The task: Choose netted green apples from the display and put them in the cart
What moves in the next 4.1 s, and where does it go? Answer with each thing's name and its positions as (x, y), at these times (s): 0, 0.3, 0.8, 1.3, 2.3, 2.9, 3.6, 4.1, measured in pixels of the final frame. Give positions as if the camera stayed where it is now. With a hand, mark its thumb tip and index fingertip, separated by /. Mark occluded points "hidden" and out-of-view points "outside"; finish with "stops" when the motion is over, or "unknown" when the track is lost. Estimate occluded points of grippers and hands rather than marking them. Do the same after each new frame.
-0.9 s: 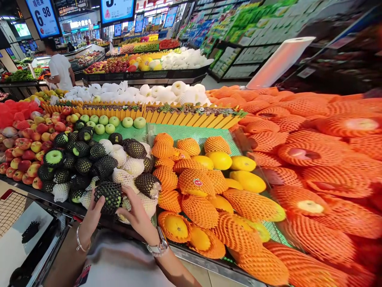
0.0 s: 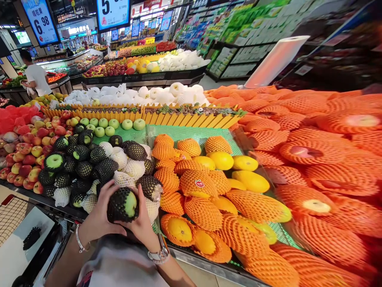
black foam net sleeve: (122, 205) (127, 204) (126, 200) (123, 197) (87, 134) (84, 138) stops
green apple: (124, 205) (129, 203) (124, 196) (122, 194) (86, 135) (86, 136) stops
black foam net sleeve: (32, 238) (32, 238) (32, 238) (32, 238) (32, 238) (32, 238) (32, 238) (39, 220)
left hand: (127, 226)/(113, 183) (134, 224)/(126, 188) (120, 208)/(116, 180) (121, 204)/(114, 184) (99, 141)/(102, 134) (104, 138)/(108, 130) (31, 250)/(27, 241) (43, 217)/(43, 216)
right hand: (117, 216)/(137, 185) (124, 220)/(143, 184) (124, 213)/(134, 179) (121, 210)/(131, 179) (172, 233)/(169, 218) (160, 231)/(153, 219) (115, 216)/(109, 212) (125, 213)/(119, 209)

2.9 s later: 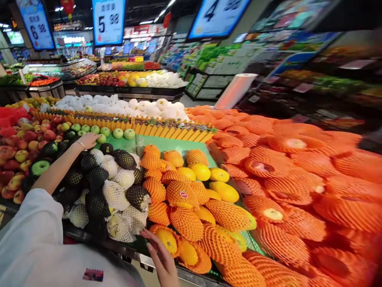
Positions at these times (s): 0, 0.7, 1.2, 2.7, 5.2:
black foam net sleeve: (5, 256) (5, 256) (16, 236) (114, 212) (169, 229)
left hand: (95, 145)/(100, 138) (2, 273)/outside (21, 232)/(21, 231) (103, 226)/(102, 208) (107, 137)/(103, 131)
right hand: (148, 243)/(141, 231) (103, 229)/(97, 225) (115, 225)/(108, 221) (120, 216)/(126, 205) (162, 229)/(156, 227)

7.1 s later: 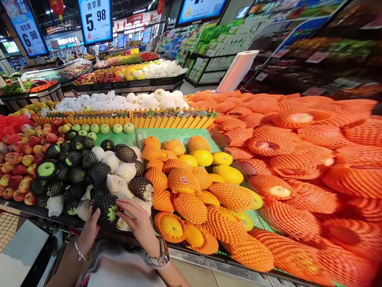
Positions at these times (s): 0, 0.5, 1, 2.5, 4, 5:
black foam net sleeve: (105, 206) (105, 206) (103, 204) (104, 203) (99, 138) (97, 142)
green apple: (107, 207) (107, 206) (104, 201) (106, 206) (99, 138) (97, 142)
left hand: (98, 210)/(100, 203) (99, 212)/(97, 207) (86, 202)/(95, 197) unknown
right hand: (119, 212)/(114, 204) (109, 227)/(111, 192) (107, 222)/(118, 187) (112, 210)/(111, 200) (153, 222)/(145, 218) (104, 224)/(97, 227)

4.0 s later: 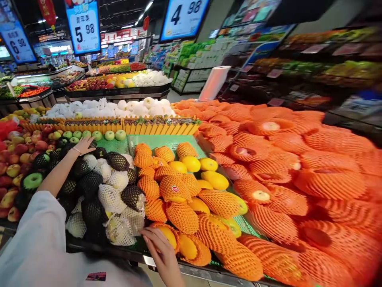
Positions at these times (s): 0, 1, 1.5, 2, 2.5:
black foam net sleeve: hidden hidden hidden (34, 243) (88, 225)
right hand: (145, 236)/(138, 231) (94, 242)/(87, 246) (106, 237)/(100, 239) (106, 239)/(100, 243) (100, 236)/(96, 218)

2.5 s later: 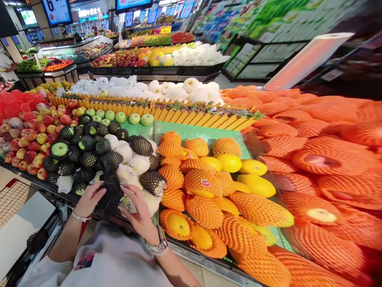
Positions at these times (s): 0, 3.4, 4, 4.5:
black foam net sleeve: (110, 194) (144, 210) (136, 210) (123, 209)
green apple: hidden (122, 184) (121, 198) (115, 204)
left hand: (106, 189)/(108, 189) (110, 172)/(129, 181) (118, 201)/(125, 183) (114, 210)/(118, 191)
right hand: (121, 205)/(119, 189) (135, 216)/(137, 193) (127, 216)/(121, 201) (128, 219)/(116, 203)

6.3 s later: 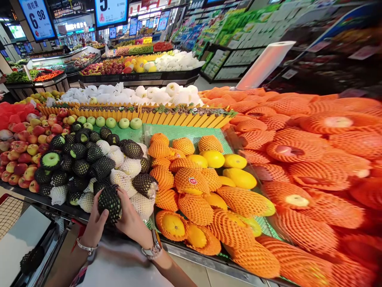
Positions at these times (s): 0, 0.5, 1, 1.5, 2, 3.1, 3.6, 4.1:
black foam net sleeve: (110, 204) (111, 208) (109, 209) (104, 206) (121, 205) (105, 129) (103, 134) (96, 139)
green apple: (110, 204) (111, 208) (109, 209) (104, 206) (121, 205) (105, 129) (103, 134) (96, 139)
left hand: (107, 205)/(103, 191) (106, 214)/(97, 187) (102, 210)/(101, 191) (99, 206)/(97, 189) (114, 214)/(107, 184) (103, 137)/(104, 122) (95, 143)/(99, 128) (98, 135)/(92, 124)
right hand: (117, 218)/(113, 190) (108, 221)/(115, 196) (113, 218)/(115, 195) (124, 232)/(118, 191) (126, 217)/(122, 191) (156, 200)/(155, 188) (156, 203)/(155, 193) (144, 197)/(141, 190)

